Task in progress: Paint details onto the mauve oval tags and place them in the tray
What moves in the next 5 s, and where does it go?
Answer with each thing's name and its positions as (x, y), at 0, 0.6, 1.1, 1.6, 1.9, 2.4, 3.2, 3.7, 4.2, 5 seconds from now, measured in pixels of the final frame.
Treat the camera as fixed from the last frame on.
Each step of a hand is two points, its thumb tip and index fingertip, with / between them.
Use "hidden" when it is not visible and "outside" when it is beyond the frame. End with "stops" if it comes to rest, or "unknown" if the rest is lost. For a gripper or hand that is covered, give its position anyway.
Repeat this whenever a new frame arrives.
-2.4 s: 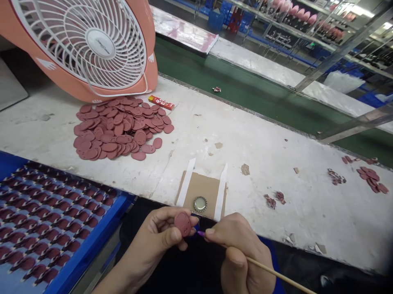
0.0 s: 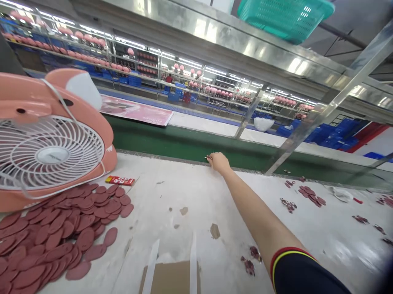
wooden applicator stick with purple needle tip: (212, 167) (220, 199) outside outside outside outside outside outside outside outside
small mauve and white figurine: (208, 158) (209, 172) outside outside outside outside outside outside outside outside
right hand: (207, 158)/(210, 155) (203, 165)/(202, 168) outside outside outside outside outside outside outside outside

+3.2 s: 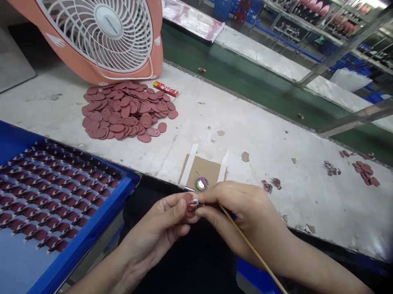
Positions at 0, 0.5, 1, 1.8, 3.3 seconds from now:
wooden applicator stick with purple needle tip: (246, 239) (238, 234) (237, 231) (219, 213) (220, 205)
mauve oval tag: (189, 205) (187, 204) (187, 204) (188, 224) (202, 199)
small mauve and white figurine: (194, 204) (192, 204) (191, 204) (203, 242) (208, 216)
left hand: (194, 201)/(197, 201) (191, 203)/(192, 201) (190, 198)/(192, 199) (186, 235)/(179, 205) (188, 224)/(175, 177)
right hand: (203, 206)/(194, 208) (198, 205)/(189, 204) (196, 203)/(187, 202) (206, 224)/(192, 215) (203, 211)/(196, 205)

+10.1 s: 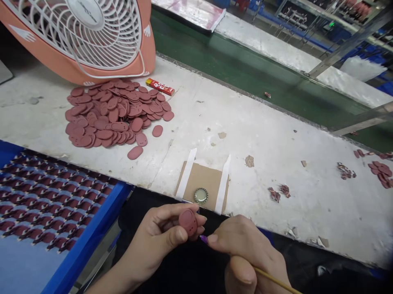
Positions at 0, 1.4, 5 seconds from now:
wooden applicator stick with purple needle tip: (261, 272) (259, 260) (187, 65)
left hand: (190, 230)/(196, 208) (186, 224)/(188, 206) unknown
right hand: (240, 272)/(212, 248) (225, 245)/(204, 234) (177, 58)/(180, 52)

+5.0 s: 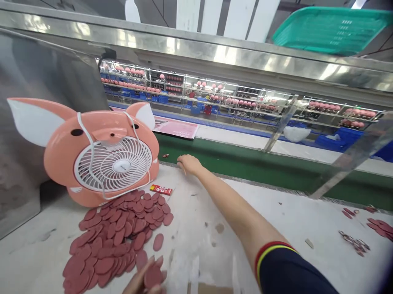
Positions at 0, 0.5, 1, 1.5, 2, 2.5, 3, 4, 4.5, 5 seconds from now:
wooden applicator stick with purple needle tip: (184, 170) (174, 161) (293, 255) hidden hidden hidden hidden hidden outside hidden
small mauve and white figurine: (166, 155) (174, 155) (236, 228) hidden hidden hidden outside outside outside outside
right hand: (177, 168)/(179, 163) (170, 156)/(173, 153) (233, 223)/(229, 221) unknown

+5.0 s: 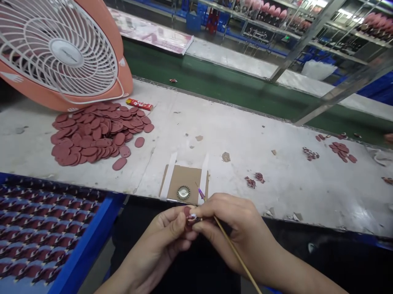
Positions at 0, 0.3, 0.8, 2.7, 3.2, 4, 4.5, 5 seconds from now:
wooden applicator stick with purple needle tip: (232, 247) (232, 241) (215, 235) hidden hidden (200, 231) (215, 242) (227, 219)
mauve oval tag: (187, 216) (182, 218) (175, 228) outside hidden hidden hidden hidden
small mauve and white figurine: (192, 218) (191, 228) (185, 247) outside hidden hidden hidden hidden
mauve oval tag: hidden hidden hidden hidden hidden (159, 209) (182, 255) (164, 218)
left hand: (193, 216)/(196, 219) (189, 224)/(189, 209) (186, 239)/(184, 213) outside unknown
right hand: (200, 220)/(190, 221) (205, 236)/(198, 210) (199, 230)/(184, 223) unknown

